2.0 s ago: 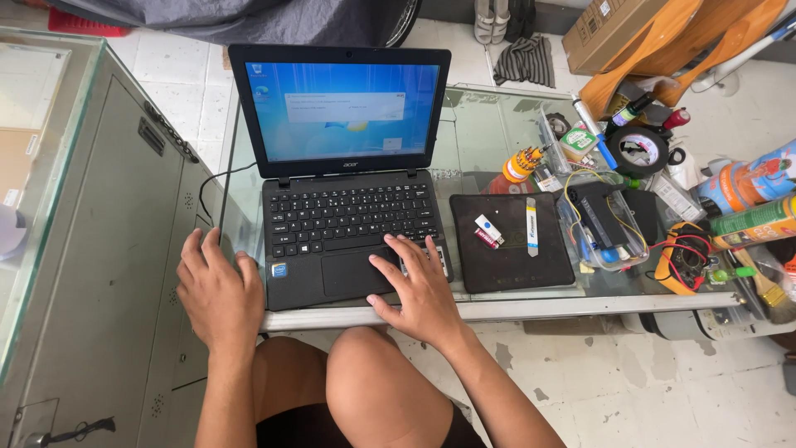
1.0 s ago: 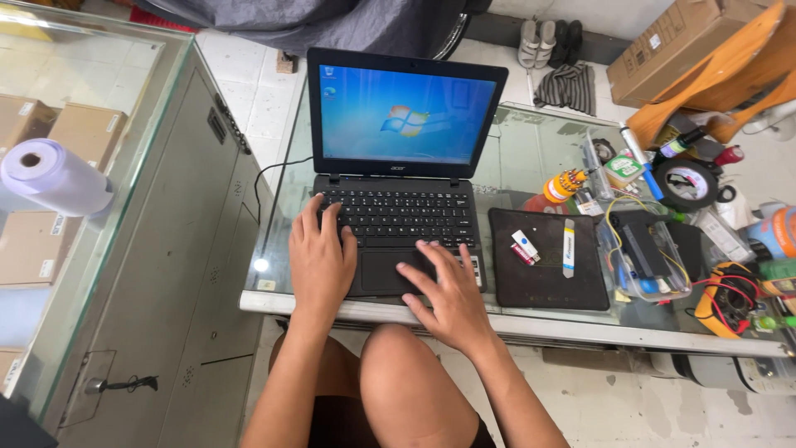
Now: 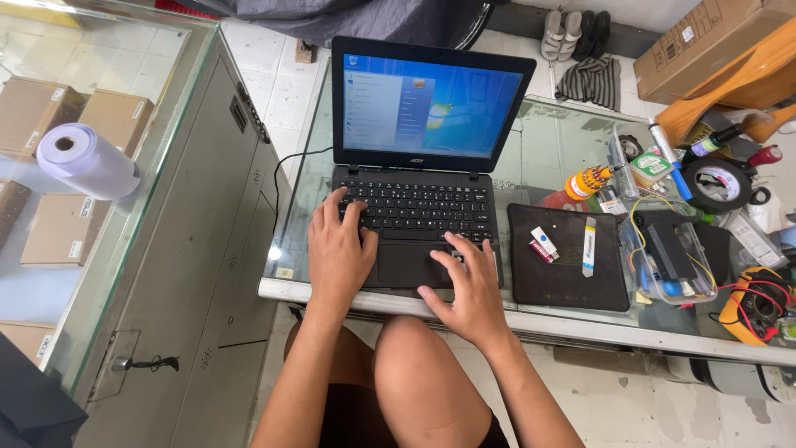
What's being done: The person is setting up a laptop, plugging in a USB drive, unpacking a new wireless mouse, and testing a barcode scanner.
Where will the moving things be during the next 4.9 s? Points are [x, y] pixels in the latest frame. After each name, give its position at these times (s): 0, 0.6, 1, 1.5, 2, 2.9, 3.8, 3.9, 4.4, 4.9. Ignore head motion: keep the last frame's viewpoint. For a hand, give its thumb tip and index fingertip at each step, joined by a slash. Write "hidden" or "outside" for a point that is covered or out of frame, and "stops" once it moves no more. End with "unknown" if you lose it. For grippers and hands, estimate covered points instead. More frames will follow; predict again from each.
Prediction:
left hand: [361, 232]/[362, 207] [378, 237]/[380, 208] [389, 243]/[395, 214] [371, 238]/[370, 214] [382, 245]/[386, 215] [377, 238]/[370, 197] [366, 235]/[361, 200] stops
right hand: [421, 285]/[431, 254] [462, 231]/[455, 216] [445, 236]/[436, 220] [464, 239]/[459, 226] [460, 242]/[458, 231] [479, 238]/[477, 224] [478, 235]/[482, 213] [474, 235]/[484, 207] [458, 224]/[480, 199] [459, 223]/[480, 200]

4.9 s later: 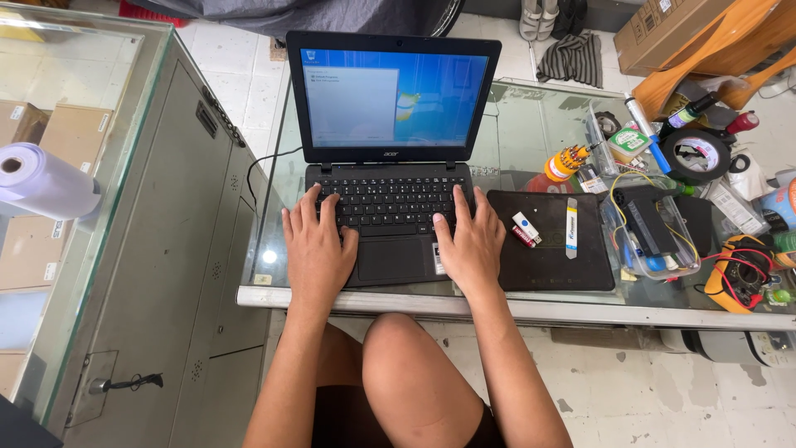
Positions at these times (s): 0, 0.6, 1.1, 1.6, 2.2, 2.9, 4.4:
black handheld air blower: [649, 227] [649, 227] [649, 227] [649, 227] [649, 227] [649, 227] [660, 208]
right hand: [437, 216]/[457, 190] [471, 221]/[468, 214] [468, 230]/[461, 232] [469, 231]/[462, 230] [466, 226]/[460, 209] [463, 225]/[466, 204] [647, 218]/[674, 207]

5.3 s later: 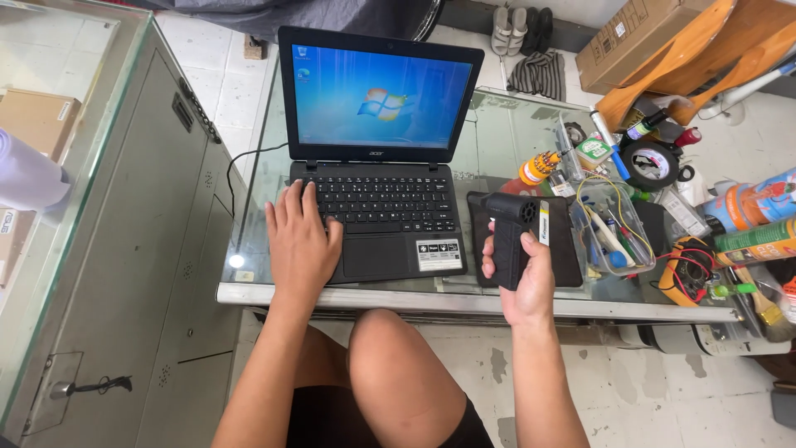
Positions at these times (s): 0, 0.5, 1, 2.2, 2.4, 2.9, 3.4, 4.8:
black handheld air blower: [509, 236] [415, 212] [414, 179] [520, 251] [460, 226] [421, 193] [354, 186] [506, 136]
left hand: [329, 225]/[312, 187] [350, 213]/[318, 180] [354, 214]/[321, 179] [430, 264]/[423, 219] [391, 218]/[373, 179] [370, 197]/[339, 168] [341, 195]/[311, 166] [340, 192]/[314, 169]
right hand: [524, 236]/[492, 222] [426, 197]/[398, 202] [418, 175]/[396, 195] [538, 248]/[500, 240] [483, 213]/[453, 211] [437, 186]/[407, 184] [363, 177]/[343, 187] [518, 136]/[500, 137]

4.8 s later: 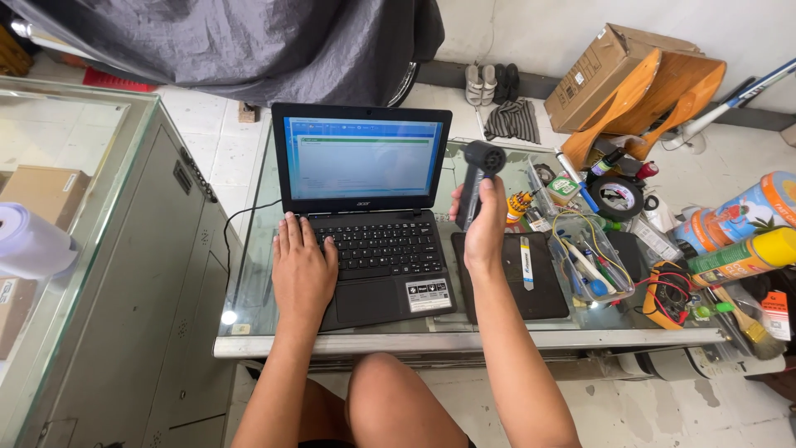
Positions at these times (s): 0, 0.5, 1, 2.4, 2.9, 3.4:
black handheld air blower: [474, 182] [398, 228] [453, 225] [466, 308] [378, 303] [28, 382]
left hand: [329, 241]/[304, 221] [328, 239]/[304, 219] [331, 242]/[307, 221] [383, 304]/[362, 263] [305, 404]/[307, 368] outside/[292, 410]
right hand: [485, 181]/[470, 182] [412, 225]/[395, 220] [458, 223]/[440, 219] [479, 306]/[452, 301] [386, 298]/[361, 290] [37, 411]/[34, 377]

